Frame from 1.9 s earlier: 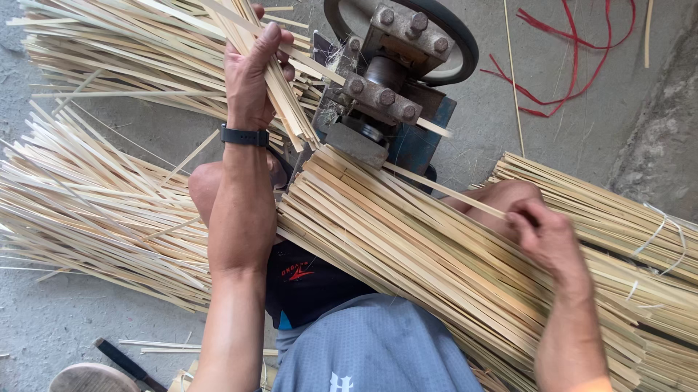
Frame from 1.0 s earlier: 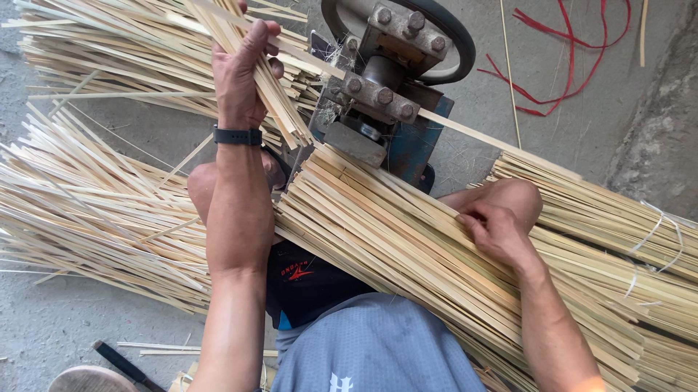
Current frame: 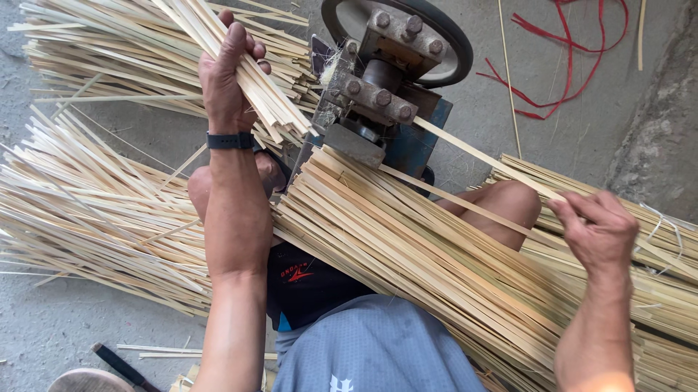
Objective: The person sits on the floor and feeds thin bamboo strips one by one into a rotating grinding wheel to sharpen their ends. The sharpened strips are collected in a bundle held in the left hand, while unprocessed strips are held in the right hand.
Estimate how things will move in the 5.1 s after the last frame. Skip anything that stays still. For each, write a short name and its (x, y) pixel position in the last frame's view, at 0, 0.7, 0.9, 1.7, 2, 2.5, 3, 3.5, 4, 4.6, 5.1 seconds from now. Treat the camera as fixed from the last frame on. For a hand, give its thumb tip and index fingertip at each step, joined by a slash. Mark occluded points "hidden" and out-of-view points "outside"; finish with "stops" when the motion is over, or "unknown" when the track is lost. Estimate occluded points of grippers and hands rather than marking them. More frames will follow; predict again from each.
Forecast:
bundle of pale bamboo strips: (245, 65) (268, 68) (266, 66) (254, 65) (248, 67) (239, 63) (263, 67) (234, 62) (253, 67) (264, 65) (236, 63)
thin bamboo strip: (534, 185) (335, 73) (272, 39) hidden hidden hidden hidden hidden hidden hidden hidden
thin bamboo strip: hidden (507, 214) (547, 196) (425, 124) (266, 48) hidden hidden hidden hidden hidden hidden
thin bamboo strip: hidden hidden hidden hidden (522, 214) (479, 151) (304, 56) hidden hidden hidden hidden
thin bamboo strip: hidden hidden hidden hidden hidden hidden (484, 224) (551, 190) (464, 144) (283, 44) hidden
thin bamboo strip: hidden hidden hidden hidden hidden hidden hidden hidden hidden (526, 202) (468, 142)
left hand: (231, 33)/(231, 11) (273, 36)/(254, 8) (264, 33)/(256, 10) (243, 28)/(227, 2) (232, 28)/(231, 5) (230, 34)/(215, 8) (267, 35)/(252, 10) (207, 25)/(208, 3) (262, 48)/(240, 13) (262, 32)/(260, 21) (227, 34)/(224, 24)
right hand: (554, 200)/(564, 195) (513, 217)/(511, 212) (563, 199)/(563, 200) (464, 230)/(464, 222) (534, 213)/(537, 206) (513, 182)/(523, 170) (480, 228)/(479, 222) (564, 203)/(579, 196) (487, 190)/(494, 185) (524, 202)/(525, 198) (478, 172)/(482, 162)

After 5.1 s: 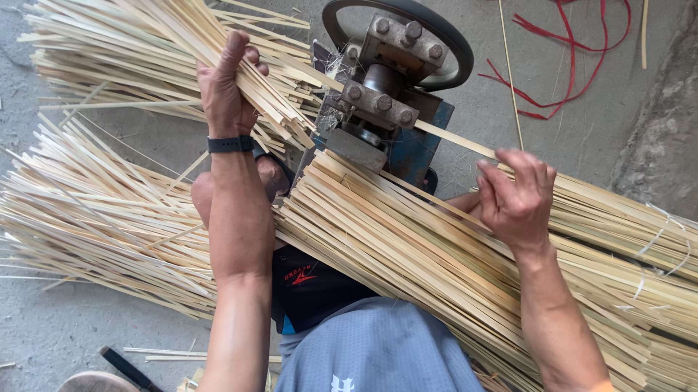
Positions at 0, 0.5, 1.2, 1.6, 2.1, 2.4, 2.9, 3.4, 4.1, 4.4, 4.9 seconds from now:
bundle of pale bamboo strips: (240, 68) (267, 70) (258, 73) (270, 75) (241, 69) (268, 77) (262, 73) (235, 66) (257, 74) (231, 65) (264, 75)
thin bamboo strip: (469, 145) (295, 55) hidden hidden hidden hidden hidden hidden hidden hidden hidden
thin bamboo strip: hidden (513, 212) (430, 129) (281, 45) hidden hidden hidden hidden hidden hidden hidden
thin bamboo strip: hidden hidden hidden (490, 218) (533, 183) (443, 139) (271, 52) hidden hidden hidden hidden
thin bamboo strip: hidden hidden hidden hidden hidden hidden (551, 201) (469, 145) (282, 53) hidden hidden
thin bamboo strip: hidden hidden hidden hidden hidden hidden hidden hidden hidden (542, 211) (480, 156)
left hand: (231, 39)/(228, 29) (269, 45)/(265, 28) (250, 45)/(240, 19) (264, 39)/(268, 28) (231, 34)/(241, 35) (272, 49)/(272, 35) (257, 40)/(256, 32) (223, 35)/(226, 19) (251, 38)/(264, 36) (215, 32)/(227, 33) (269, 52)/(260, 26)
right hand: (479, 174)/(483, 165) (523, 215)/(520, 210) (471, 207)/(471, 198) (491, 220)/(488, 214) (538, 181)/(539, 184) (487, 193)/(491, 189) (558, 208)/(566, 203) (481, 191)/(492, 176) (479, 236)/(477, 237) (560, 215)/(561, 217) (525, 180)/(534, 174)

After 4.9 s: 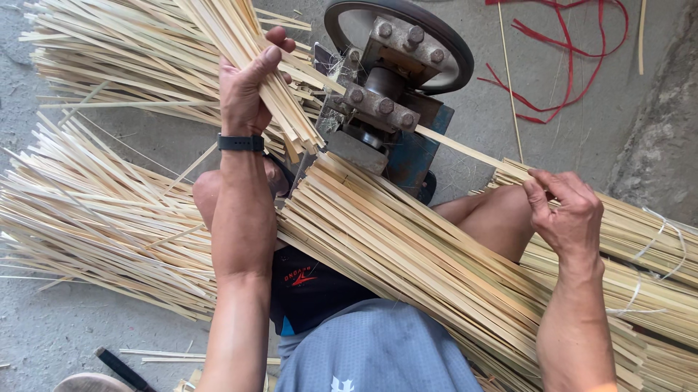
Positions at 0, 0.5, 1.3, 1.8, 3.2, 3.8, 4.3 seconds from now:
bundle of pale bamboo strips: (264, 74) (278, 73) (64, 200) (96, 192) stops
large stack of yellowish bamboo strips: (447, 272) (447, 272) (390, 242) (395, 244) (455, 249) stops
thin bamboo strip: (480, 157) (294, 61) hidden hidden hidden hidden hidden
thin bamboo strip: hidden hidden hidden hidden (481, 195) (527, 163) (426, 94)
thin bamboo strip: hidden hidden hidden hidden (440, 249) (440, 249) (434, 234)
left hand: (272, 51)/(262, 25) (275, 45)/(276, 36) (91, 196)/(70, 197) (114, 235)/(66, 250) (301, 159)/(279, 132) (301, 47)/(299, 36) (277, 9)/outside
right hand: (525, 181)/(534, 175) (473, 220)/(474, 209) (435, 217)/(430, 211) (429, 242)/(424, 205) (471, 200)/(475, 192) (541, 166)/(545, 168) (432, 242)/(448, 230)

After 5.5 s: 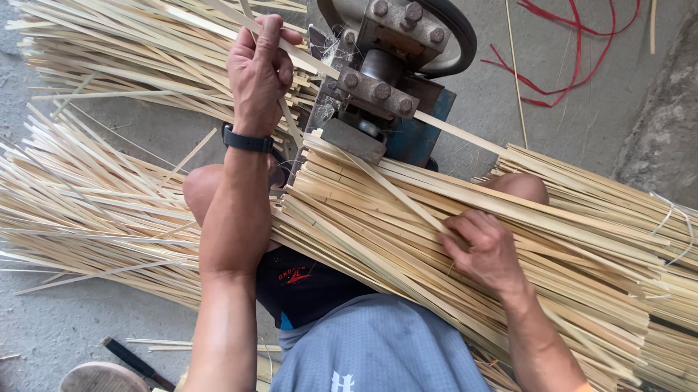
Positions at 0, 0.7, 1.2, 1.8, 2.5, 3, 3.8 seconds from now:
small bundle of bamboo strips: (267, 65) (214, 68) (255, 68) (231, 64) (246, 62) (260, 69) (245, 66)
thin bamboo strip: (447, 232) (499, 153) (331, 64) hidden hidden hidden hidden
thin bamboo strip: hidden hidden hidden (522, 211) (535, 171) (425, 113) (266, 45)
left hand: (266, 23)/(279, 26) (152, 27)/(180, 6) (249, 17)/(255, 14) (188, 16)/outside (250, 28)/(255, 23) (253, 19)/(269, 29) (215, 16)/(238, 17)
right hand: (439, 236)/(445, 228) (492, 166)/(494, 154) (463, 202)/(468, 197) (524, 219)/(524, 211) (536, 179)/(548, 172) (469, 199)/(474, 193) (501, 215)/(505, 208)

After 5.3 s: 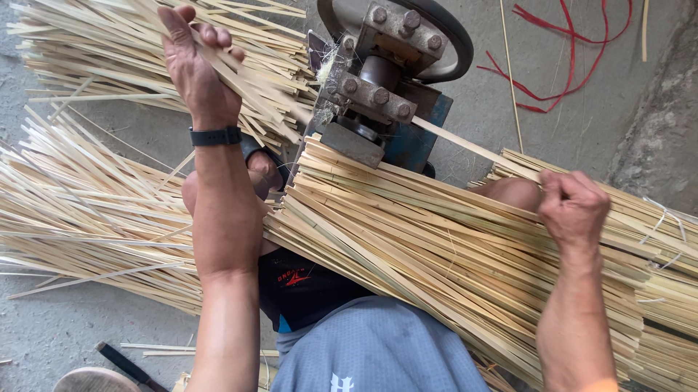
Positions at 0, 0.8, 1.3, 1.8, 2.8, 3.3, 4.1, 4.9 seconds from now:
small bundle of bamboo strips: (224, 68) (251, 65) (226, 64) (258, 67) (248, 65) (257, 68) (228, 64) (240, 66)
left hand: (165, 23)/(192, 12) (229, 17)/(246, 17) (203, 28)/(219, 16) (247, 19)/(261, 27) (247, 28)/(245, 14) (241, 19)/(249, 18) (192, 25)/(211, 13) (213, 13)/(227, 13)
right hand: (544, 173)/(545, 185) (551, 191)/(556, 200) (499, 173)/(508, 164) (462, 210)/(468, 202) (525, 174)/(532, 170) (465, 201)/(467, 198) (493, 184)/(505, 172) (524, 211)/(531, 200)

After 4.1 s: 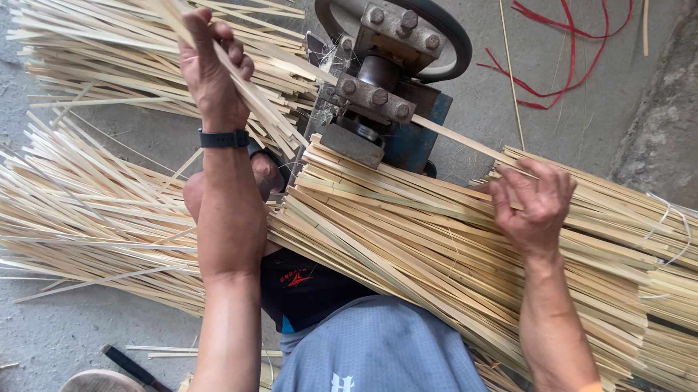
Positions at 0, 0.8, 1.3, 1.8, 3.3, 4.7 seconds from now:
small bundle of bamboo strips: (227, 65) (239, 68) (234, 67) (256, 68) stops
left hand: (191, 27)/(209, 16) (211, 15)/(225, 15) (211, 25)/(215, 19) (251, 25)/(253, 17) (243, 22)/(248, 20) (241, 20)/(241, 14)
right hand: (492, 183)/(504, 171) (524, 209)/(530, 199) (551, 185)/(561, 183) (465, 224)/(471, 215) (490, 211)/(493, 208) (468, 215)/(469, 207)

